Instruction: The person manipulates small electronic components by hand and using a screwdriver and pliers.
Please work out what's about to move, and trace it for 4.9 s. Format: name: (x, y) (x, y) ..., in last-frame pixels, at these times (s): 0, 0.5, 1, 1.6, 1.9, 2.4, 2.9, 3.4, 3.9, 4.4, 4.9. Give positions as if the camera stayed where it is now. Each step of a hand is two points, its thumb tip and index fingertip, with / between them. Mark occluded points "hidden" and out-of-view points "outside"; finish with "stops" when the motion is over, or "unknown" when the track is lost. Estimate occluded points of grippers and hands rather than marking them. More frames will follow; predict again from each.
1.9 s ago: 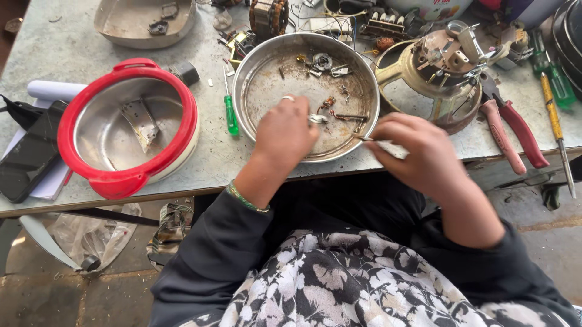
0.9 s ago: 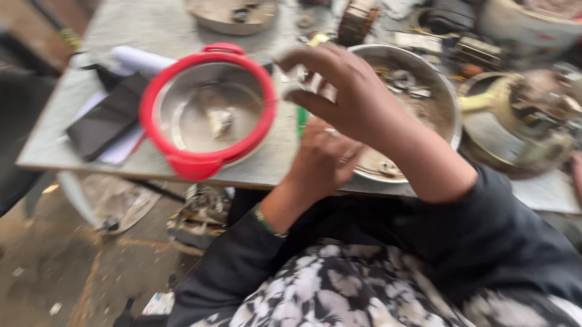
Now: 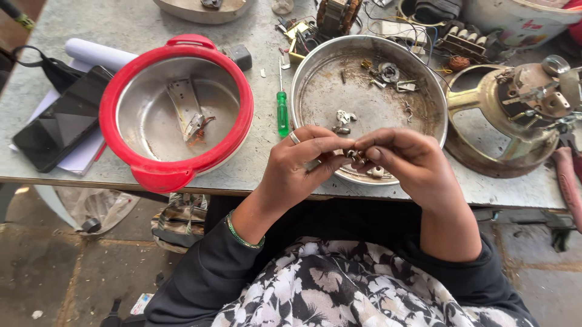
small copper-wound motor rotor: (357, 158) (390, 197) (414, 253) (408, 252) (412, 241) (407, 236) (400, 235) (401, 241) (398, 230) (402, 231) (394, 226)
left hand: (344, 160)/(348, 142) (387, 204)/(401, 184) (413, 267)/(422, 248) (409, 267)/(423, 257) (412, 264)/(420, 262) (408, 259)/(409, 245) (405, 250)/(420, 237) (410, 265)/(416, 241) (392, 247)/(392, 231) (405, 250)/(404, 246) (385, 236)/(386, 226)
right hand: (373, 154)/(362, 146) (407, 202)/(398, 196) (438, 239)/(434, 241) (423, 254)/(419, 245) (421, 249)/(430, 237) (418, 246)/(428, 245) (407, 237)/(418, 232) (414, 243)/(415, 236) (425, 229)/(416, 224) (412, 236)/(427, 236) (406, 232)/(413, 226)

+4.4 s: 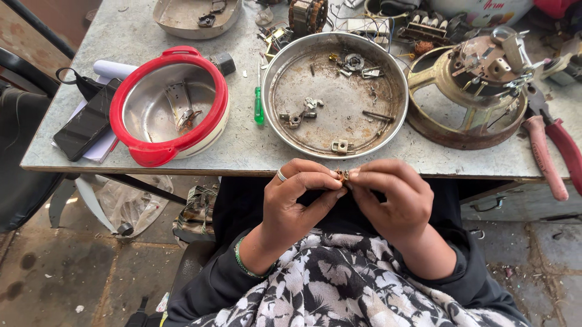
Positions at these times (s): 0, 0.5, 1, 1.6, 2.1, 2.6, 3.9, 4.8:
red-rimmed steel bowl: (169, 106) (169, 106) (169, 106) (169, 106) (169, 106) (171, 96) (221, 107) (221, 107)
small copper-wound motor rotor: (343, 176) (342, 178) (349, 183) (327, 98) (170, 95) (200, 110) (199, 109) (204, 120)
left hand: (341, 190)/(335, 183) (328, 182)/(330, 173) (335, 190)/(341, 179) (327, 106)/(330, 82) (156, 100)/(157, 82) (189, 121)/(194, 108) (195, 119)/(183, 96) (195, 124)/(195, 105)
right hand: (351, 180)/(357, 174) (351, 180)/(355, 174) (366, 178)/(359, 170) (334, 101)/(336, 92) (180, 92)/(177, 93) (214, 112)/(211, 107) (217, 111)/(213, 101) (220, 120)/(220, 121)

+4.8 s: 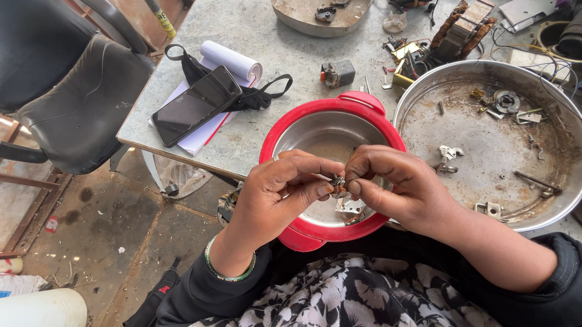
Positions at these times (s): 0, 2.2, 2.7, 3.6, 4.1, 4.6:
small copper-wound motor rotor: (339, 186) hidden hidden (318, 150) (298, 152) (305, 159)
left hand: (328, 189)/(337, 168) outside outside (315, 155)/(322, 140) (300, 158)/(304, 140) (304, 169)/(304, 149)

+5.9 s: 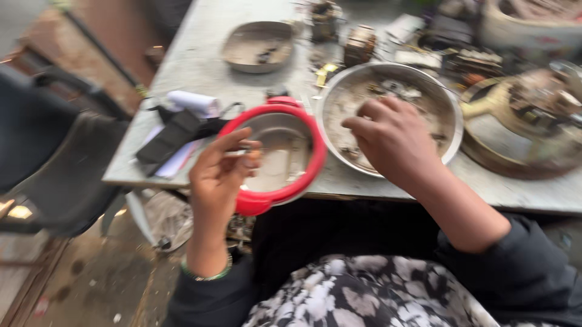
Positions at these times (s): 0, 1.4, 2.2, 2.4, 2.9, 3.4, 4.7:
green-handled screwdriver: hidden hidden (313, 97) (306, 56) (281, 160) (287, 167) (269, 130)
small copper-wound motor rotor: (247, 151) (224, 138) (244, 144) (237, 141) (233, 142) (239, 146) (238, 120)
left hand: (250, 157)/(247, 135) (229, 143)/(221, 133) (242, 150)/(241, 138) (232, 149)/(232, 133) (234, 150)/(226, 135) (243, 155)/(234, 144) (236, 129)/(230, 117)
right hand: (360, 133)/(349, 127) (303, 101)/(294, 91) (306, 100)/(322, 96) (312, 71)/(321, 66) (297, 182)/(276, 150) (299, 187)/(270, 162) (280, 144)/(262, 117)

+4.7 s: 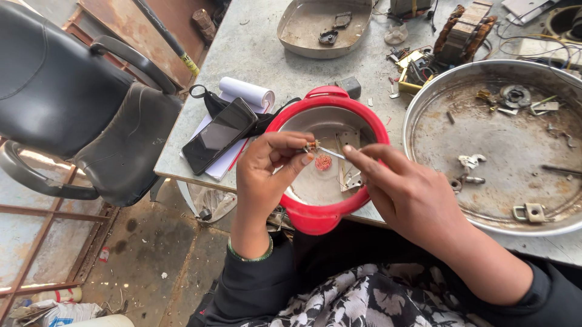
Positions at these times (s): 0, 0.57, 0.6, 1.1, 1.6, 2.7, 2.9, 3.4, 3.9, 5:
green-handled screwdriver: (350, 160) (346, 174) (346, 174) (355, 164) (415, 141) (430, 141) stops
small copper-wound motor rotor: (312, 147) (309, 159) (310, 159) (319, 160) (325, 161) (331, 179) (337, 178) (333, 179) (337, 195) (329, 187)
left hand: (309, 158)/(302, 142) (310, 167)/(304, 149) (310, 167)/(304, 149) (316, 170)/(312, 152) (322, 170)/(318, 153) (335, 189)/(329, 172) (338, 189)/(335, 170) (329, 187)/(326, 171) (333, 202)/(332, 184) (319, 190)/(328, 174)
right hand: (365, 181)/(346, 148) (362, 189)/(340, 157) (363, 188)/(340, 157) (369, 182)/(350, 147) (385, 161)/(375, 128) (352, 197)/(344, 178) (354, 185)/(351, 177) (353, 184)/(346, 170) (351, 189)/(351, 180) (358, 183)/(352, 180)

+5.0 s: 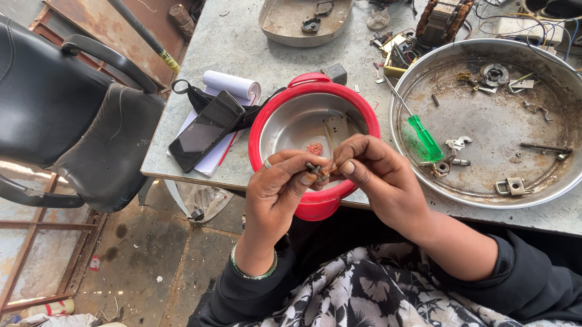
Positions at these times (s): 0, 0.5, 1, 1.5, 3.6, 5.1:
pliers with pink and red handles: hidden hidden hidden hidden outside (575, 274)
small copper-wound motor rotor: (319, 172) (326, 165) (333, 160) (335, 167) (490, 206) (500, 220)
left hand: (309, 175)/(317, 159) (319, 170)/(317, 145) (320, 166)/(320, 149) (325, 178)/(325, 163) (465, 209)/(475, 196) (484, 223)/(509, 207)
right hand: (347, 166)/(342, 164) (330, 180)/(324, 147) (345, 173)/(353, 140) (339, 178)/(341, 156) outside (554, 318)/(543, 256)

